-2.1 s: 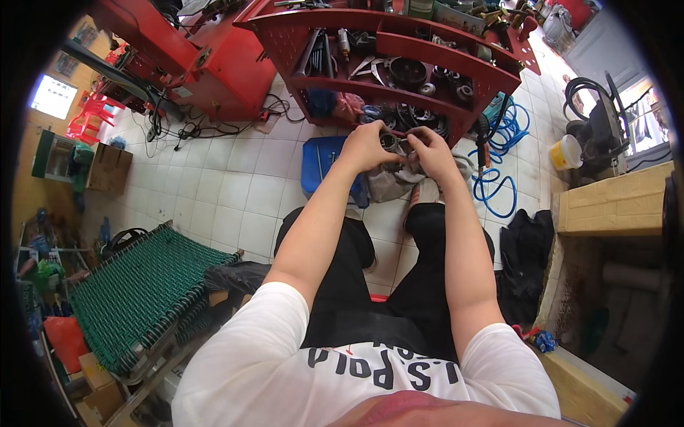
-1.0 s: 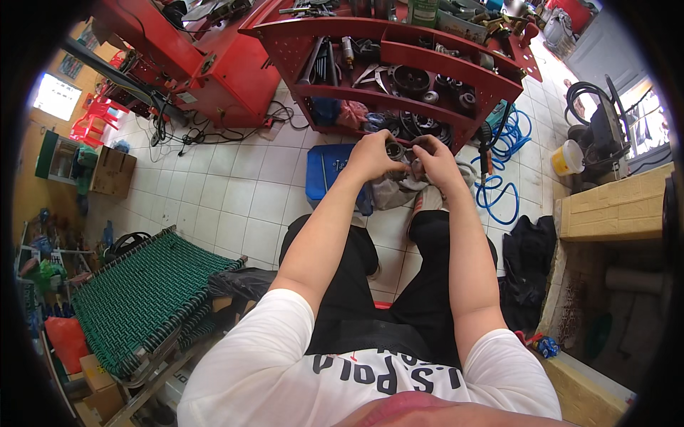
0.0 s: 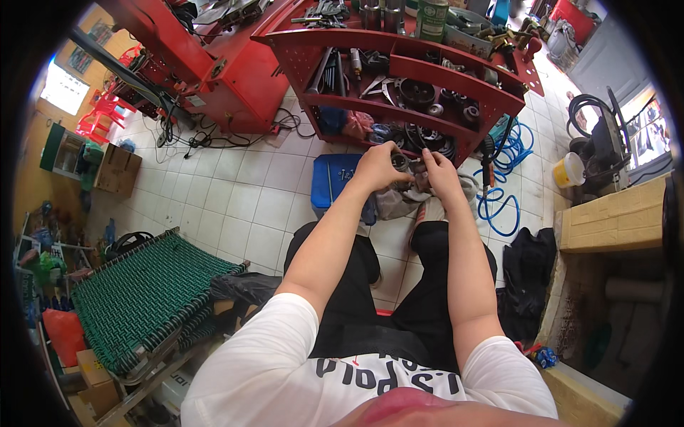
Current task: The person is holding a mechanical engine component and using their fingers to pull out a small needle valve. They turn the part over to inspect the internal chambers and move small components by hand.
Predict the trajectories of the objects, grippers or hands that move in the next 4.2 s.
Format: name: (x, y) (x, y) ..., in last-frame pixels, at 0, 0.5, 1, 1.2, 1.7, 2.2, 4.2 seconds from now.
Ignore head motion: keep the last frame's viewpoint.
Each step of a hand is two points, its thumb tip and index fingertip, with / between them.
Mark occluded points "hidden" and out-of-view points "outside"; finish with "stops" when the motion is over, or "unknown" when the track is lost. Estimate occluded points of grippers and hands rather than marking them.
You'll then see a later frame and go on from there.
metal carburetor body with round opening: (404, 164) (401, 162) (402, 161) (408, 163) (416, 163) (419, 169) (413, 169)
right hand: (425, 152)/(422, 159) (419, 150)/(417, 162) (421, 154)/(417, 155) (422, 156)/(419, 156) (439, 146)/(428, 159) (427, 160)/(427, 171) (425, 161)/(425, 165)

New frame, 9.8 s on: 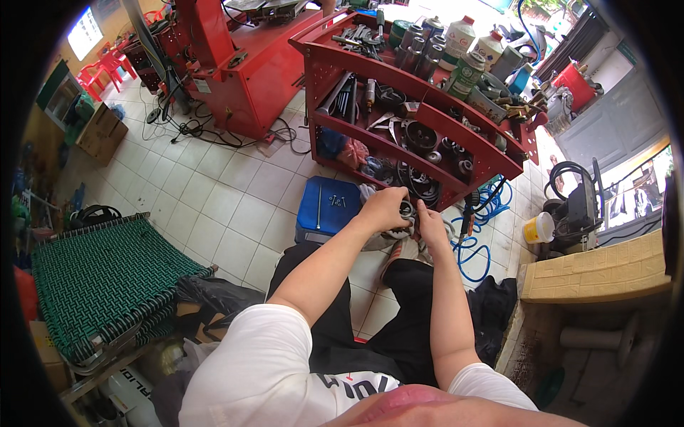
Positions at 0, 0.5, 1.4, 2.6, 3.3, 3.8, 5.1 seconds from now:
metal carburetor body with round opening: (407, 210) (407, 207) (407, 210) (408, 208) (421, 198) (422, 198) (414, 194)
left hand: (407, 222)/(404, 201) (407, 219)/(402, 199) (407, 222)/(403, 201) (409, 219)/(404, 198) (410, 202)/(403, 192) (409, 188)/(407, 195) (402, 179)/(397, 183)
right hand: (420, 201)/(410, 216) (418, 202)/(413, 210) (418, 203)/(409, 212) (419, 203)/(414, 212) (436, 195)/(431, 201) (439, 195)/(431, 201) (430, 195)/(425, 201)

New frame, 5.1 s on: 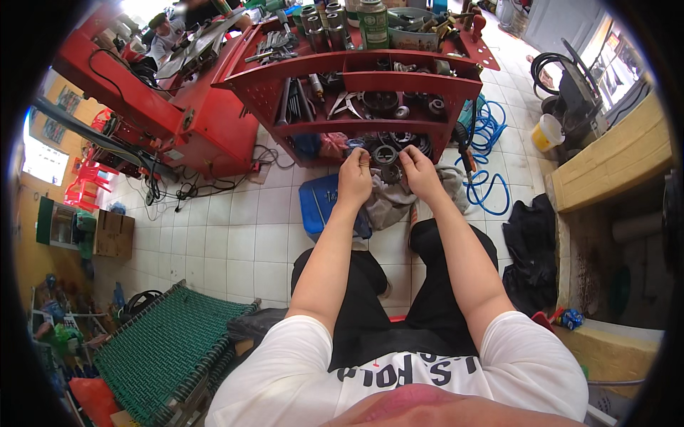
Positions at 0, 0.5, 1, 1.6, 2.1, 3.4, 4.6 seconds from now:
metal carburetor body with round opening: (386, 160) (380, 162) (391, 159) (372, 163) (372, 163) (370, 163) (309, 199)
left hand: (367, 152)/(366, 157) (360, 148)/(366, 167) (373, 154)/(376, 168) (350, 146)/(363, 151) (348, 146)/(360, 149) (346, 146)/(359, 150) (298, 189)/(295, 194)
right hand: (401, 153)/(401, 161) (396, 159)/(397, 161) (406, 152)/(405, 158) (387, 170)/(391, 164) (388, 159)/(390, 172) (385, 166)/(386, 170) (381, 176)/(384, 174)

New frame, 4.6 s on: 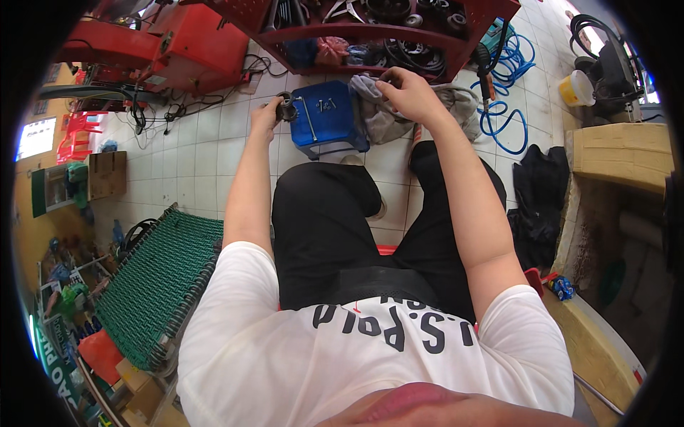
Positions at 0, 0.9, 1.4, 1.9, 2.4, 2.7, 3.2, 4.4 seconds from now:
metal carburetor body with round opening: (286, 110) (298, 121) (291, 117) stops
small dark carburetor part: (389, 83) (383, 88) (385, 90) (383, 95) (377, 98) (376, 99) (373, 104) (379, 80)
left hand: (283, 98)/(280, 103) (289, 114)/(288, 118) (308, 86)/(300, 85) (322, 100)/(320, 98) (322, 102)/(320, 98) (322, 100)/(320, 96) (322, 94)/(317, 89) (370, 66)/(377, 63)
right hand: (378, 85)/(382, 83) (373, 93)/(377, 90) (372, 97)/(378, 93) (371, 100)/(377, 93) (369, 104)/(375, 99) (368, 106)/(375, 100) (364, 111)/(371, 107) (383, 69)/(386, 71)

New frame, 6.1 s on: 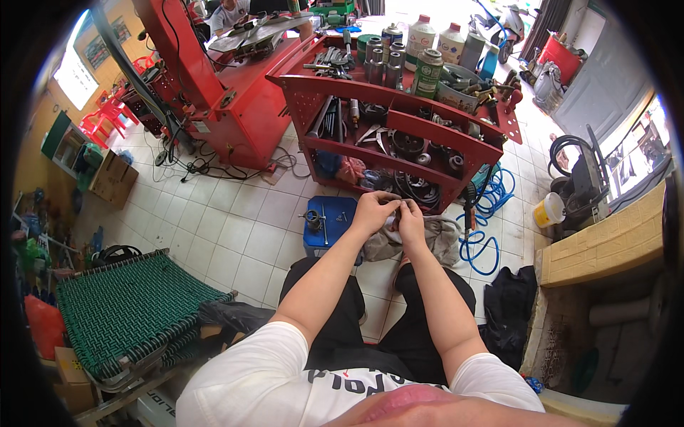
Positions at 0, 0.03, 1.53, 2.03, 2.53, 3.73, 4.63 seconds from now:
left hand: (398, 203)/(399, 199) (398, 203)/(398, 199) (397, 200)/(397, 197) (399, 198)/(400, 196) (399, 197)/(397, 193) (401, 195)/(398, 195) (395, 188)/(397, 191)

